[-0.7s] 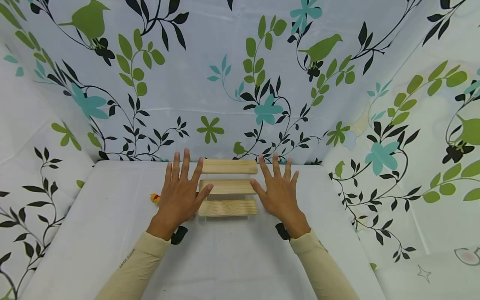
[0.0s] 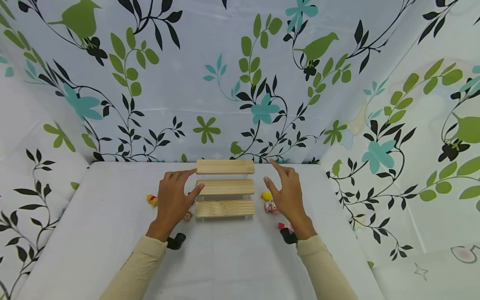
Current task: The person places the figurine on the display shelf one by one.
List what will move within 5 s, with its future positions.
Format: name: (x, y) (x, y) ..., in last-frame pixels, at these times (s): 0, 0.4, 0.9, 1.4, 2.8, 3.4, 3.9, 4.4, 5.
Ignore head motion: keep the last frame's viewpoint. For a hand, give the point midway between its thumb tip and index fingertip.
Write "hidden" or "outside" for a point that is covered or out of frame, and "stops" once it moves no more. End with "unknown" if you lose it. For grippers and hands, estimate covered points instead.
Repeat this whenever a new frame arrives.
yellow duck figurine: (266, 197) (266, 197) (266, 197) (266, 196) (254, 169) (248, 168) stops
left hand: (197, 178) (198, 184) (198, 187) stops
right hand: (263, 169) (269, 176) (263, 186) (260, 193) (250, 168) (244, 167) (245, 167) (254, 168) (268, 182)

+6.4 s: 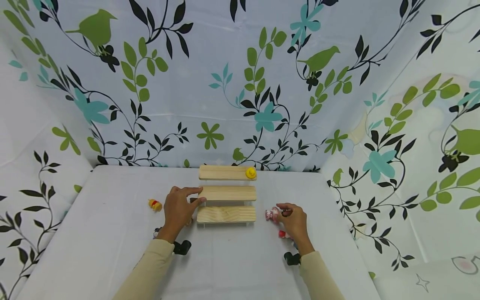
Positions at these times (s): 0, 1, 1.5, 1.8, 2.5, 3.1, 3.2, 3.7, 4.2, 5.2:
pink figurine with green and white top: (273, 215) (271, 213) (268, 211) (267, 211) (266, 210) (271, 194) (272, 192) (269, 180) (258, 171) (243, 163)
right hand: (272, 210) (268, 210) (264, 208) (262, 207) (263, 206) (267, 191) (268, 189) (265, 177) (254, 168) (239, 161)

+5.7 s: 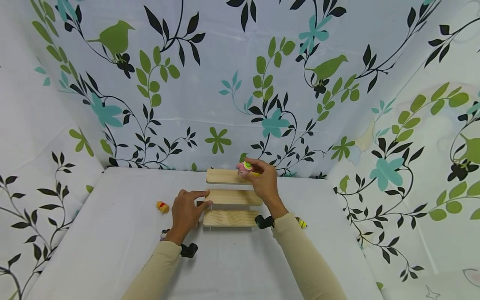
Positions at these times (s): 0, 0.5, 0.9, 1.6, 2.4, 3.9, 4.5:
pink figurine with green and white top: (244, 168) (238, 170) stops
right hand: (239, 166) (234, 168) (230, 170) (229, 170) (231, 169) (274, 181) (289, 193)

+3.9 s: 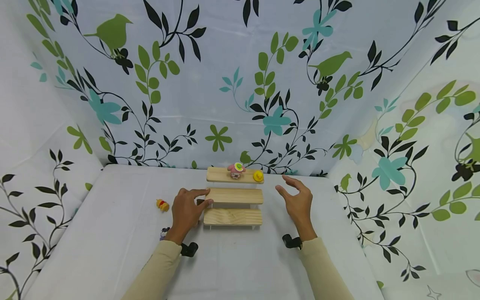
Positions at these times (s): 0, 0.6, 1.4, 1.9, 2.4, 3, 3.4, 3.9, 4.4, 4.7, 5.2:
yellow and black bee figurine: (300, 221) (300, 221) (300, 221) (301, 220) (301, 221) (300, 218) (300, 210) (297, 203) (294, 195) (290, 190) (281, 183)
right hand: (275, 180) (290, 192) (299, 212) (295, 218) (294, 220) (294, 216) (294, 209) (292, 201) (290, 193) (286, 189) (276, 180)

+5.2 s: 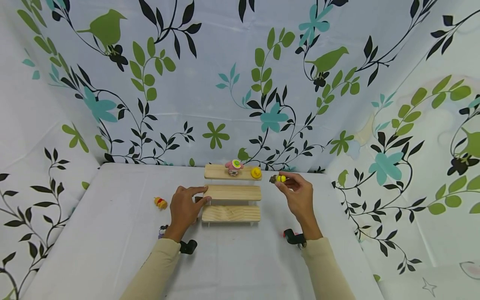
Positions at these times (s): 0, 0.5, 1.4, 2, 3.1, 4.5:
yellow and black bee figurine: (278, 179) (264, 174) (236, 165) (222, 164) (212, 167) (213, 168)
right hand: (274, 177) (259, 172) (232, 164) (216, 164) (207, 166) (216, 160)

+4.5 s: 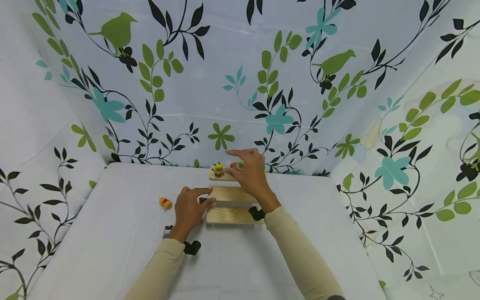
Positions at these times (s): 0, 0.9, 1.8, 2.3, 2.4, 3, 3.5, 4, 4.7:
blue and purple figurine: (306, 244) (306, 244) (306, 244) (306, 244) (306, 244) (307, 244) (308, 241) (307, 232) (303, 225)
right hand: (222, 161) (267, 174) (298, 211) (303, 231) (302, 234) (298, 242) (302, 239) (303, 231) (297, 224)

